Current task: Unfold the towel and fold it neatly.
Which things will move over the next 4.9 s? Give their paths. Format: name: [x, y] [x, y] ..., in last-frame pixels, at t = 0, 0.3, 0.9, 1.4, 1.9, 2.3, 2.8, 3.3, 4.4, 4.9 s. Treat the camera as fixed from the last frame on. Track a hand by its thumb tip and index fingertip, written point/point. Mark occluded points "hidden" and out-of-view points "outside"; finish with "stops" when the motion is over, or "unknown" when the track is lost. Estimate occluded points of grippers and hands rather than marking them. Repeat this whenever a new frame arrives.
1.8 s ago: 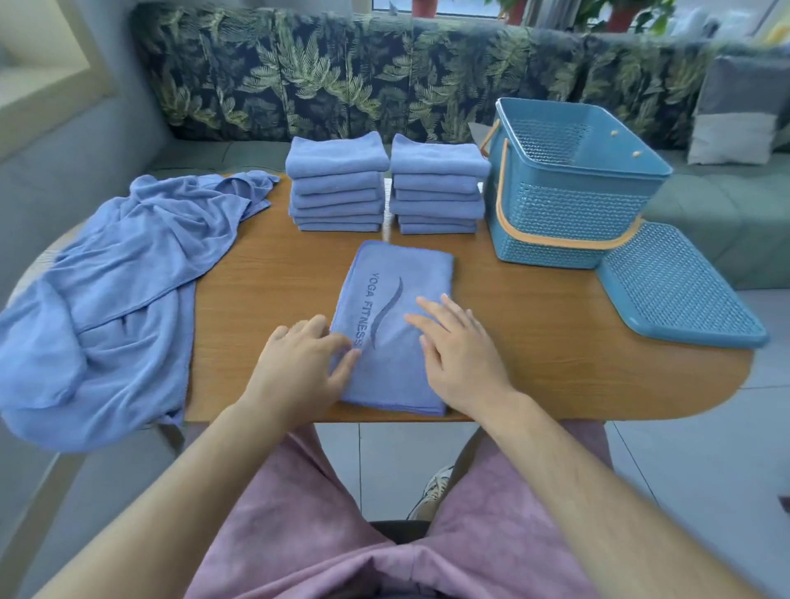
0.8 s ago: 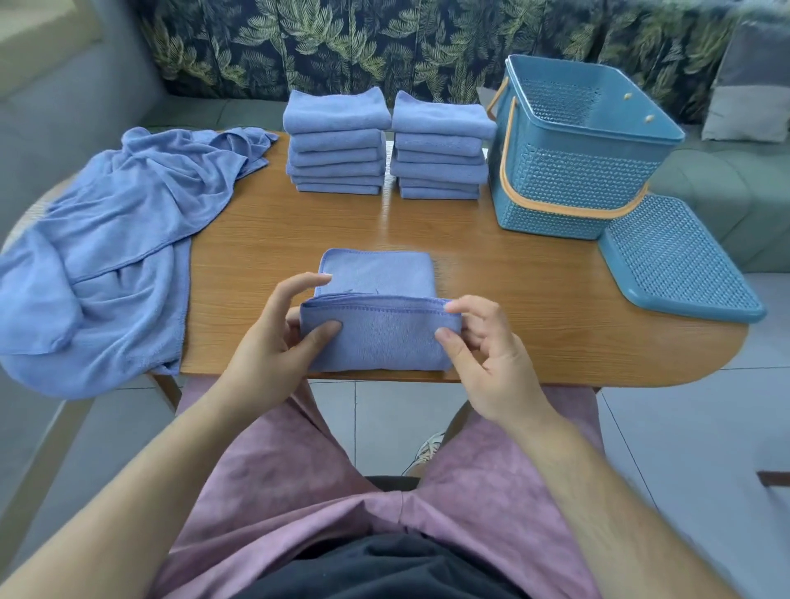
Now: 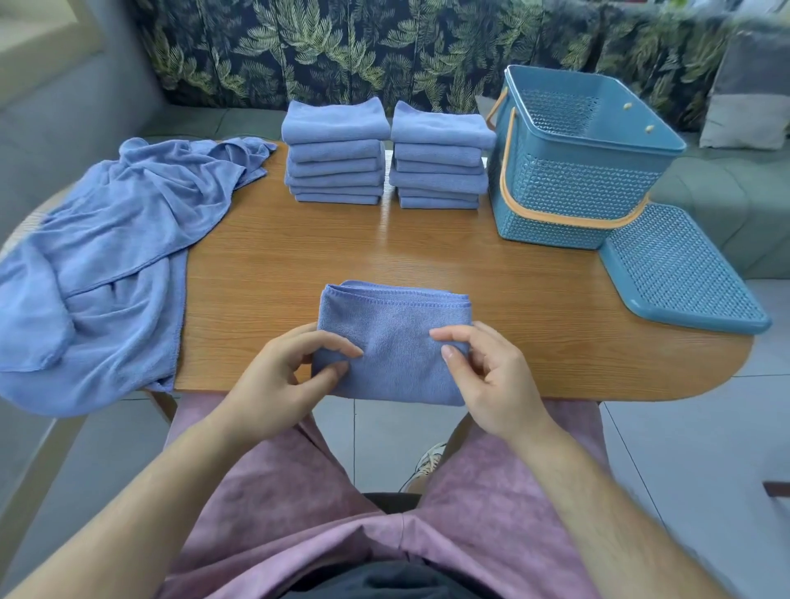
blue towel with printed logo: [394, 343] [392, 332] [391, 327] [389, 328] [395, 323] [389, 236] [362, 68] [332, 106] stops
blue towel: [111, 235] [111, 235] [111, 235] [111, 235] [111, 235] [111, 235] [111, 235] [111, 235] [111, 235] [112, 218]
left hand: [341, 365]/[358, 358] [351, 341]/[359, 327] [370, 340]/[363, 307] [363, 350]/[349, 304] [369, 351]/[358, 306] [350, 252]/[347, 206] [327, 77]/[330, 47] [308, 83]/[302, 83] [176, 211]/[162, 194] [156, 235]/[144, 243]
right hand: [448, 348]/[433, 337] [440, 327]/[436, 306] [421, 330]/[423, 290] [409, 354]/[427, 312] [418, 353]/[429, 314] [433, 261]/[428, 220] [400, 74]/[400, 59] [356, 83]/[360, 70] [205, 200]/[203, 179] [185, 242]/[190, 238]

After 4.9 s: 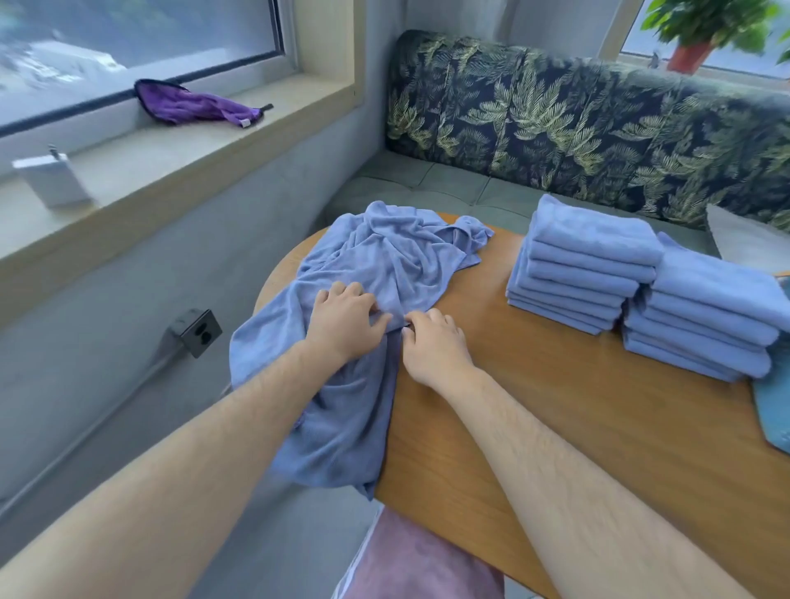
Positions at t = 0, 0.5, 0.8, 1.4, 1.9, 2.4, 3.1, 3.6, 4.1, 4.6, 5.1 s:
blue towel: [352, 282] [352, 291] [394, 331] [477, 397] [502, 403] [578, 378] [649, 339] [604, 350] [601, 350] [570, 405] [562, 406]
left hand: [385, 313]/[369, 313] [427, 317]/[423, 324] [426, 307]/[424, 307] [508, 386]/[487, 400] [516, 339]/[496, 337] [595, 256]/[609, 252] [674, 244]/[702, 163] [621, 179]/[651, 185] [554, 348]/[563, 353] [520, 440]/[529, 440] [599, 431]/[593, 404]
right hand: [407, 328]/[408, 320] [428, 291]/[419, 314] [507, 318]/[496, 331] [630, 419]/[633, 437] [693, 382]/[684, 391] outside outside outside outside [711, 524]/[723, 559] [632, 448]/[636, 417]

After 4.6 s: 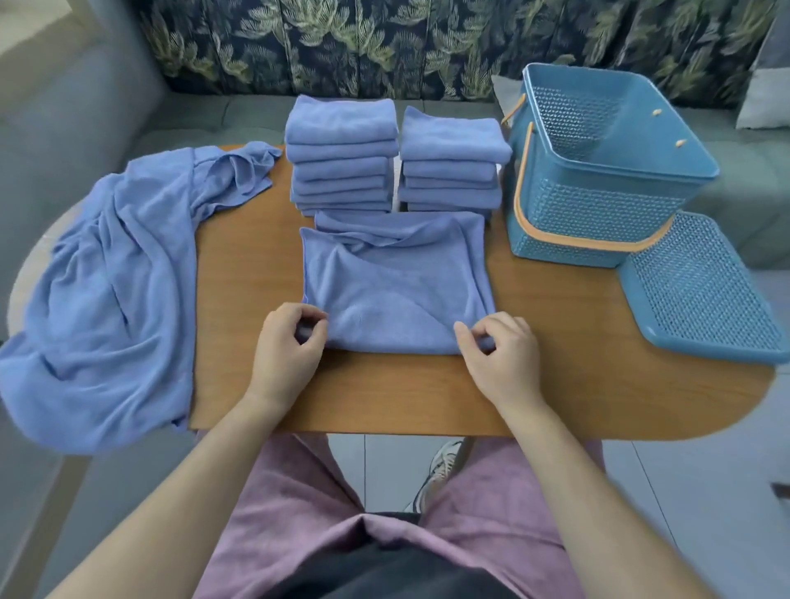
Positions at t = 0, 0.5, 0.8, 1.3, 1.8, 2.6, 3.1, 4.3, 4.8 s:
blue towel: [395, 287] [395, 288] [392, 309] [393, 348] [392, 350] [393, 348] [399, 347] [400, 340] [397, 295]
left hand: [318, 327]/[323, 323] [381, 294]/[381, 275] [388, 321]/[387, 294] [380, 287]/[372, 272] [331, 282]/[327, 280] [336, 264]/[327, 266] [327, 255]/[321, 258] [325, 252]/[316, 255] [307, 182]/[290, 188]
right hand: [464, 327]/[475, 347] [410, 297]/[414, 272] [401, 322]/[408, 287] [438, 283]/[436, 262] [451, 279]/[448, 273] [470, 272]/[468, 254] [481, 264]/[480, 272] [487, 256]/[489, 263] [507, 207]/[508, 206]

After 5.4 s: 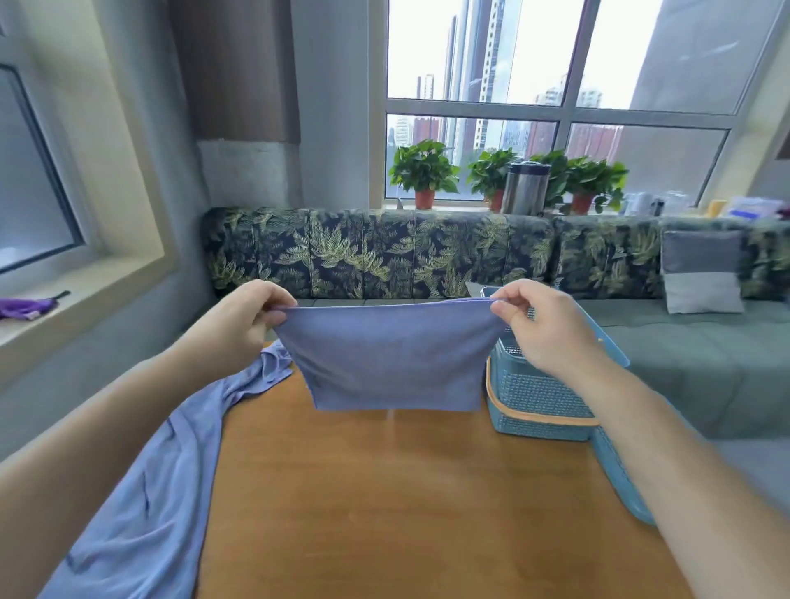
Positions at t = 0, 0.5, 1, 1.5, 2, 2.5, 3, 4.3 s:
blue towel: [393, 356] [386, 418] [387, 408] [389, 525] [387, 486] [388, 485] [386, 486] [396, 502]
left hand: [275, 315]/[291, 311] [287, 320]/[289, 323] [278, 409]/[288, 404] [292, 508]/[298, 506] [312, 438]/[309, 431] [317, 447]/[304, 441] [389, 480]/[384, 453] [381, 488]/[364, 489]
right hand: [496, 305]/[492, 307] [487, 324]/[481, 327] [483, 413]/[476, 410] [493, 512]/[490, 516] [466, 446]/[463, 450] [459, 448]/[462, 448] [400, 476]/[401, 448] [419, 487]/[401, 469]

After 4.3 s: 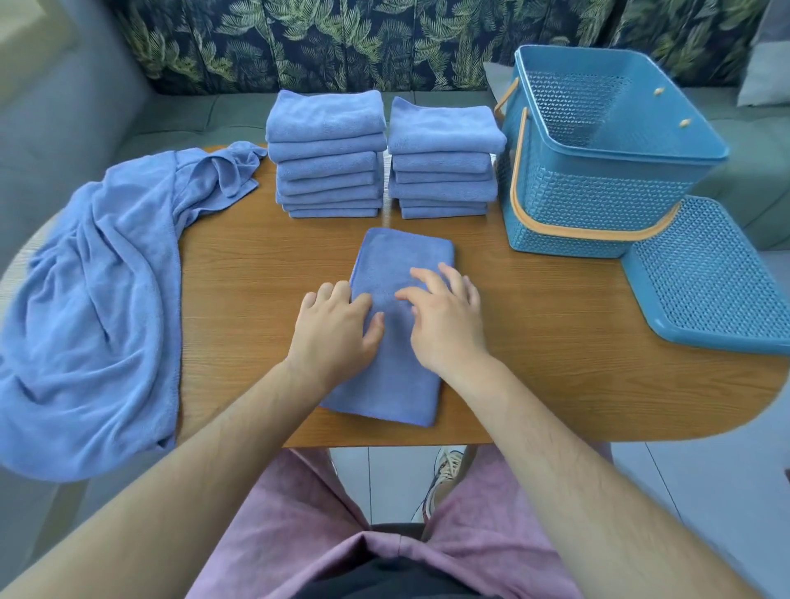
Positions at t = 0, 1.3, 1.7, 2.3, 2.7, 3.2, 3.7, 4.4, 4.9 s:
blue towel: [393, 327] [391, 375] [402, 349] [401, 338] [398, 339] [399, 339] [400, 339] [407, 340] [430, 207]
left hand: [375, 314]/[355, 315] [347, 428]/[357, 380] [373, 348]/[377, 335] [381, 333]/[368, 303] [396, 333]/[387, 294] [371, 334]/[360, 295] [373, 363]/[368, 318] [407, 393]/[388, 333] [406, 250]/[406, 201]
right hand: [419, 312]/[398, 294] [447, 426]/[449, 388] [457, 334]/[438, 329] [429, 329]/[433, 305] [410, 329]/[415, 296] [429, 331]/[440, 295] [428, 366]/[437, 325] [413, 391]/[414, 349] [436, 274]/[436, 229]

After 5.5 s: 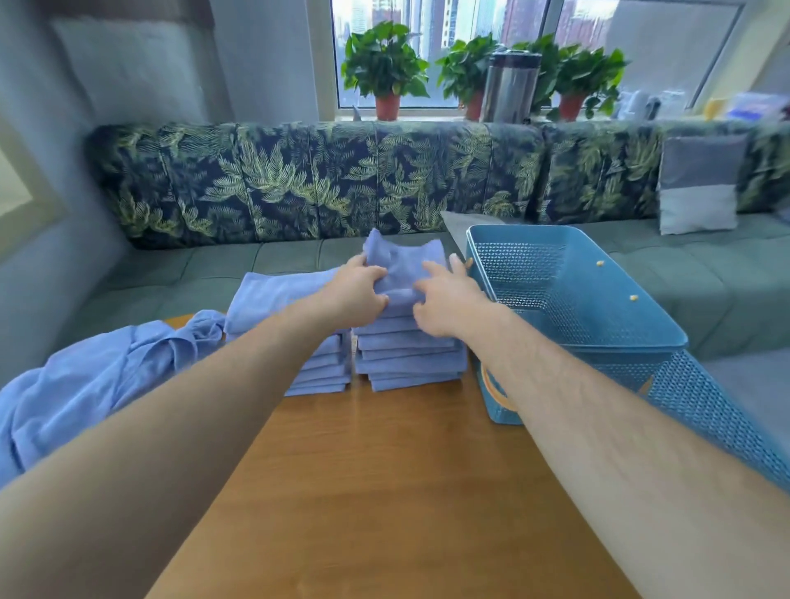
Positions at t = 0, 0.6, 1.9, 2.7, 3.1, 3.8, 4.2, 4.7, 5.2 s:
blue towel: [402, 272] [402, 292] stops
blue towel: [80, 383] [80, 383] [80, 383] outside outside outside [120, 309] outside outside
left hand: [384, 298]/[380, 280] [411, 368]/[395, 308] [37, 590]/[37, 581] [12, 550]/[14, 526] outside outside outside [213, 569]/outside outside
right hand: [422, 305]/[418, 289] [407, 376]/[411, 304] [44, 574]/[57, 525] [135, 517]/[158, 477] [88, 492]/[115, 492] [113, 314]/[88, 301] [252, 128]/[222, 107] [428, 550]/[414, 553] [429, 585]/[419, 582]

